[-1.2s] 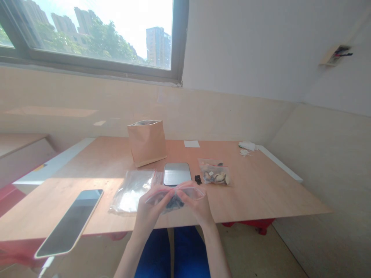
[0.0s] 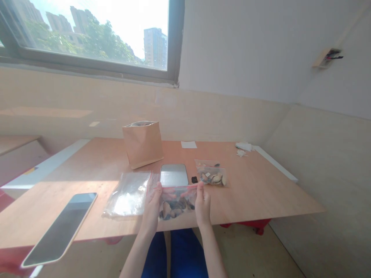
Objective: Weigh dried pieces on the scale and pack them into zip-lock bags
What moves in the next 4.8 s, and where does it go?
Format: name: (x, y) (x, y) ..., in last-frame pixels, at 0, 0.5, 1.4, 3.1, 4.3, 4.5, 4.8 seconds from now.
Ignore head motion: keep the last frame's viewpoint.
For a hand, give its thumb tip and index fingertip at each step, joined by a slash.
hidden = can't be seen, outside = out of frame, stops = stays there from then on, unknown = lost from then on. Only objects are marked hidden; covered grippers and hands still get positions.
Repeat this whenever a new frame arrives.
clear zip-lock bag: (177, 202) (218, 184) (219, 181) stops
brown paper pouch with red label: (143, 144) (143, 144) (146, 146) (152, 168) (150, 164) stops
dark dried peel piece: (194, 180) (194, 180) (195, 181) (169, 173) (169, 173) (169, 173) hidden
left hand: (161, 182)/(173, 192) (163, 172)/(173, 180) (143, 131)/(141, 135) (146, 182)/(149, 180) (139, 168)/(141, 166) (136, 168)/(137, 165) (135, 169)/(137, 167)
right hand: (202, 182)/(187, 191) (231, 165)/(225, 173) (195, 185)/(190, 181) (147, 175)/(143, 169) (179, 180)/(181, 171) (178, 180)/(174, 172) (176, 181)/(170, 173)

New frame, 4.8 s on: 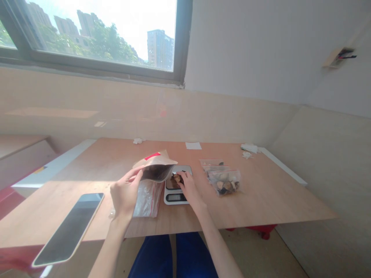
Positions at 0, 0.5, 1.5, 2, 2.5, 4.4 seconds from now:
left hand: (142, 170)/(143, 168) (143, 172)/(144, 169) (145, 173)/(146, 171) (145, 173)/(145, 172) (145, 173)/(145, 171) (152, 178)/(152, 175)
right hand: (181, 183)/(175, 174) (187, 181)/(180, 174) (177, 181)/(173, 176) (184, 179)/(179, 173) (187, 178)/(183, 171) (155, 176)/(152, 169)

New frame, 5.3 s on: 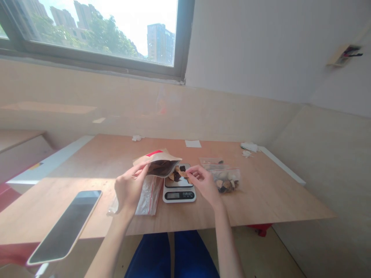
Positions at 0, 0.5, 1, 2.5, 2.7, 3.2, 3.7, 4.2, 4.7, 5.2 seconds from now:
brown paper pouch with red label: (158, 163) (158, 162) (157, 163) (156, 164) (157, 165) (156, 165) (156, 165) (156, 164) (152, 158) (148, 143)
left hand: (148, 166)/(147, 163) (147, 166)/(148, 163) (147, 167)/(148, 164) (148, 174)/(148, 171) (146, 171)/(147, 169) (145, 171)/(145, 168) (145, 171)/(145, 168) (145, 170)/(145, 167) (139, 155)/(139, 153) (139, 162)/(132, 156)
right hand: (188, 173)/(186, 174) (188, 181)/(183, 180) (182, 183)/(180, 178) (156, 178)/(148, 176) (178, 182)/(171, 177) (190, 189)/(186, 189) (189, 186)/(183, 184) (191, 179)/(187, 175) (190, 176)/(187, 174) (183, 164)/(182, 165)

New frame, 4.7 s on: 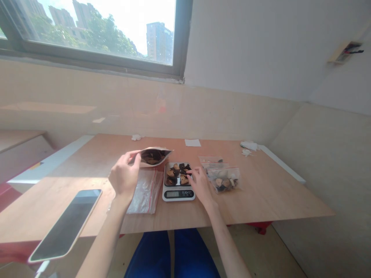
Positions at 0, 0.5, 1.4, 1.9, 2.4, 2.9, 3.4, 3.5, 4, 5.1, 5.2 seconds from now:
brown paper pouch with red label: (152, 158) (148, 142) stops
dark dried peel piece: hidden hidden (196, 166) (200, 181) stops
tan dried peel piece: (184, 179) (184, 179) (184, 179) (184, 179) (184, 179) (184, 179) (185, 196) (188, 197) (199, 177) hidden hidden
left hand: (138, 154)/(138, 152) (139, 161)/(132, 155) (149, 191)/(151, 192) (152, 191)/(150, 195) (156, 193)/(151, 199) (151, 194)/(149, 200) stops
right hand: (190, 175)/(187, 173) (182, 163)/(182, 164) (196, 164)/(197, 165) (199, 178)/(197, 173) (187, 164)/(184, 161) (196, 174)/(193, 170) (186, 200)/(182, 198) (188, 200)/(184, 199) (197, 177)/(198, 176) (202, 189)/(196, 183) (201, 189)/(195, 183)

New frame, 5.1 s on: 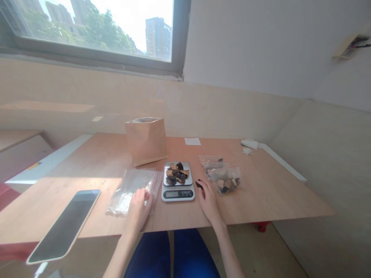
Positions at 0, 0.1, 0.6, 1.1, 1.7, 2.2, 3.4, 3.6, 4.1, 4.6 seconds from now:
clear zip-lock bag: (135, 191) (135, 191) (137, 191) (162, 180) (152, 180) (155, 180) (159, 181) (156, 182) (154, 184) (158, 183)
bunch of dried peel pieces: (177, 174) (177, 174) (177, 174) (177, 174) (177, 174) (177, 174) (177, 174) (177, 174) (173, 173) (164, 173)
left hand: (150, 194)/(147, 201) (150, 194)/(147, 201) (149, 193)/(147, 201) (162, 200)/(160, 209) (149, 175)/(146, 187) (155, 173)/(151, 184) (156, 175)/(159, 176) (149, 175)/(153, 172) (146, 177)/(151, 174) (153, 180)/(155, 173)
right hand: (202, 188)/(196, 182) (201, 189)/(195, 183) (200, 188)/(195, 180) (169, 194)/(166, 199) (183, 179)/(179, 173) (185, 178)/(183, 177) (167, 167)/(168, 166) (173, 167)/(170, 165) (170, 177)/(169, 176) (167, 160)/(167, 164)

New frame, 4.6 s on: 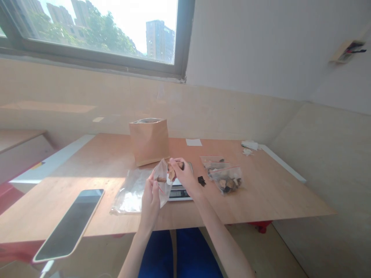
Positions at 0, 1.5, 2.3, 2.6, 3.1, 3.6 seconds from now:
clear zip-lock bag: (162, 182) (160, 181) (165, 186) (167, 184) (169, 180) (180, 198)
bunch of dried peel pieces: (173, 171) (161, 185) (165, 185) (168, 186) (172, 188) (181, 203)
left hand: (156, 180)/(158, 173) (155, 180)/(155, 178) (161, 182)/(164, 190) unknown
right hand: (170, 160)/(171, 164) (183, 163)/(183, 168) (163, 164)/(162, 168) (171, 167)/(169, 163) (179, 178)/(170, 177) (202, 185)/(196, 186)

